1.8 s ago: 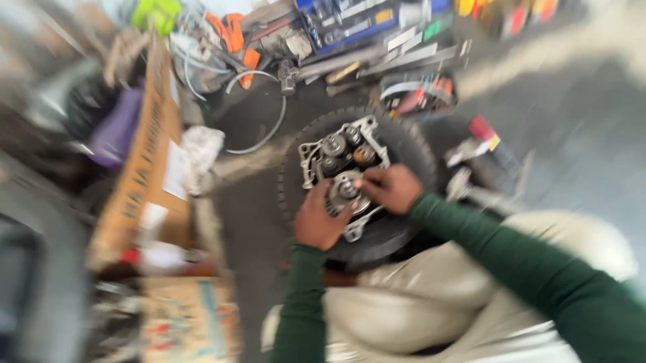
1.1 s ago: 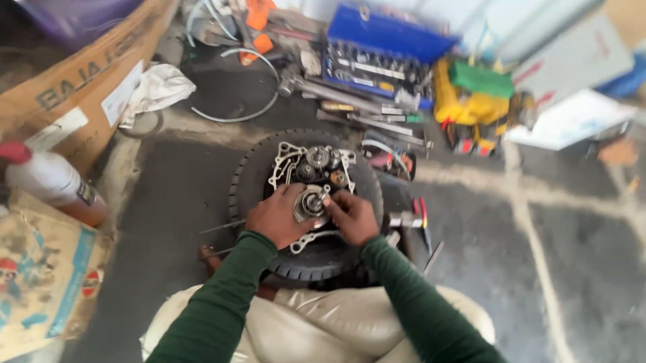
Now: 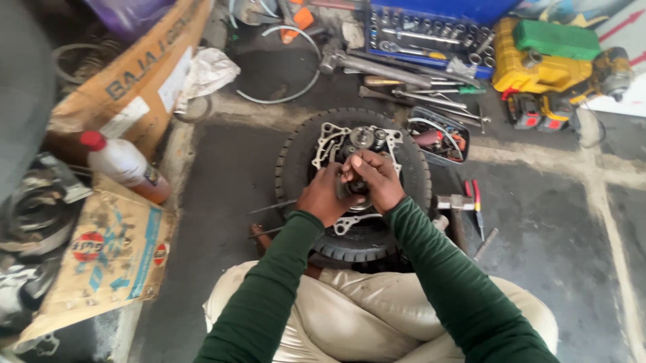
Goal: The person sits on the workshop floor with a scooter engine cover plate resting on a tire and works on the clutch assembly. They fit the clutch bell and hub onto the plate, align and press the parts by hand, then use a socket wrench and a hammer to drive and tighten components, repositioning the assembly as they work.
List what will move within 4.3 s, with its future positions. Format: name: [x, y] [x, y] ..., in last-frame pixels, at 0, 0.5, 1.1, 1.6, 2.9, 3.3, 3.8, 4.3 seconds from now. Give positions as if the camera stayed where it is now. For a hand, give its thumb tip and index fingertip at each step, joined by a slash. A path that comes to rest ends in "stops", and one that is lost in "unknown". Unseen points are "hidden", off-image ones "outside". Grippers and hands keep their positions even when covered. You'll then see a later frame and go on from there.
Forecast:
left hand: [361, 199]/[343, 171] [355, 198]/[326, 174] [356, 198]/[321, 170] [354, 196]/[322, 173] [356, 195]/[326, 179] [355, 197]/[325, 178] [352, 196]/[326, 181] [358, 196]/[332, 179]
right hand: [358, 161]/[348, 168] [357, 157]/[357, 182] [375, 150]/[369, 176] [357, 143]/[355, 173] [362, 149]/[358, 177] [363, 154]/[358, 182] [359, 147]/[353, 174] [357, 152]/[359, 180]

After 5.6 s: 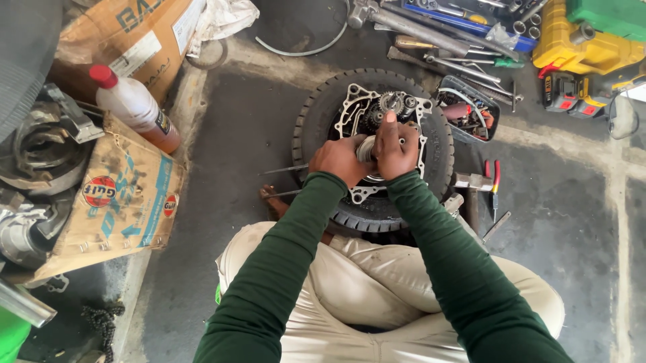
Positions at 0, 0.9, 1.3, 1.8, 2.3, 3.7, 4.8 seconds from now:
right hand: [390, 115]/[382, 149] [404, 120]/[392, 151] [397, 124]/[392, 156] [390, 123]/[384, 155] [400, 129]/[392, 160] [391, 123]/[382, 152] [403, 121]/[389, 151]

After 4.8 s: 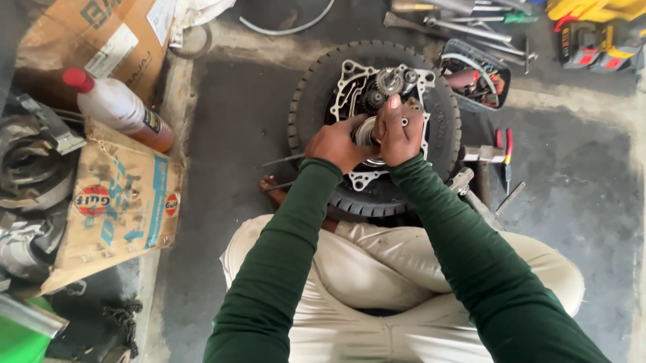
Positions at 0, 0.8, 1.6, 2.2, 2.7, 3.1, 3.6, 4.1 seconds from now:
round steel crankshaft assembly with connecting rod: [369, 136] [366, 136] [368, 141] [377, 138] [367, 139] [360, 139] [350, 140] [356, 142]
black rag: hidden hidden hidden hidden hidden hidden [419, 216] [398, 208]
left hand: [378, 152]/[368, 121] [375, 150]/[365, 119] [372, 155]/[365, 123] [378, 151]/[368, 122] [354, 146]/[373, 126] unknown
right hand: [396, 100]/[384, 133] [384, 104]/[379, 136] [388, 107]/[380, 138] [392, 105]/[386, 131] [379, 137]/[383, 137] [381, 149]/[381, 134] [439, 183]/[443, 176] [411, 208]/[417, 197]

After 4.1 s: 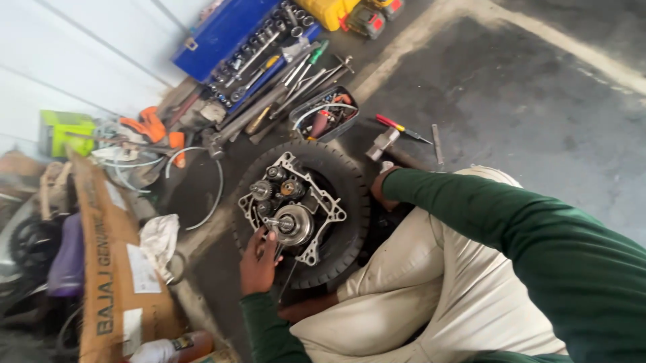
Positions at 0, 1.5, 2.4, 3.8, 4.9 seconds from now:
round steel crankshaft assembly with connecting rod: [291, 225] [310, 226] stops
black rag: [382, 220] [378, 217] [371, 222] [374, 231] [372, 226]
left hand: [271, 236]/[262, 227] [424, 243]/[412, 237] [421, 244]/[410, 241] stops
right hand: [389, 210]/[389, 196] [336, 193]/[332, 187] [328, 205]/[322, 199] [338, 212]/[322, 209] [333, 203]/[328, 201]

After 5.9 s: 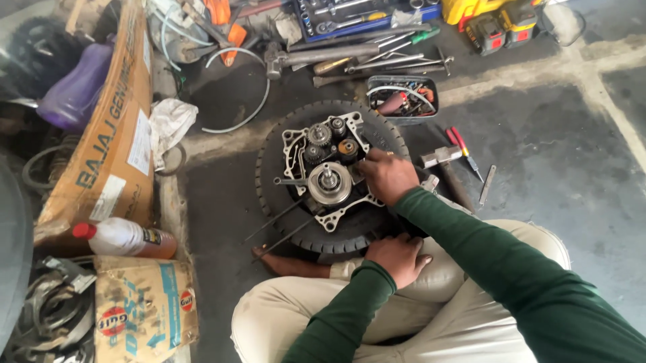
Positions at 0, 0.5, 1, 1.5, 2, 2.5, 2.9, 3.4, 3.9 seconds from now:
black rag: [394, 217] [396, 215] [395, 213] [390, 213] [389, 211] [390, 211] [399, 214] [391, 198] [391, 205]
left hand: [429, 259]/[416, 247] [427, 259]/[415, 247] [417, 252]/[408, 240] [417, 257]/[408, 243] stops
right hand: [367, 173]/[360, 169] [364, 170]/[363, 165] [360, 171]/[363, 165] [352, 166]/[359, 163] [354, 173]/[356, 168] [353, 170]/[357, 164] [359, 184]/[359, 177] [368, 155]/[375, 150] [363, 167]/[364, 160]

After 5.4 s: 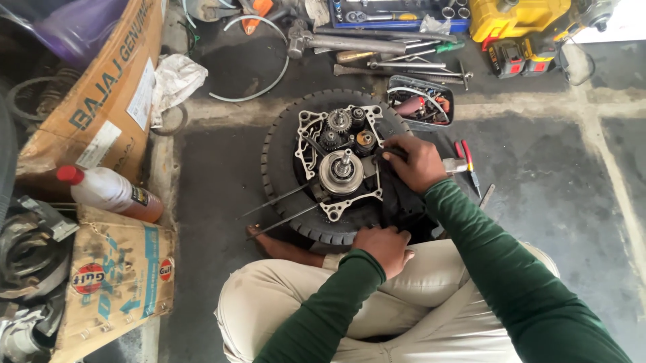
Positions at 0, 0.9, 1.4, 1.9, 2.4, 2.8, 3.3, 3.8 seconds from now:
black rag: [399, 195] [410, 193] [409, 215] [406, 205] [395, 200] [393, 199] [395, 200] [409, 206]
right hand: [386, 155]/[385, 142] [403, 155]/[403, 149] [394, 199]/[386, 194] [385, 164]/[382, 156] [383, 153]/[382, 151] [380, 152]/[386, 151] [380, 153]/[385, 151] [398, 171]/[402, 167]

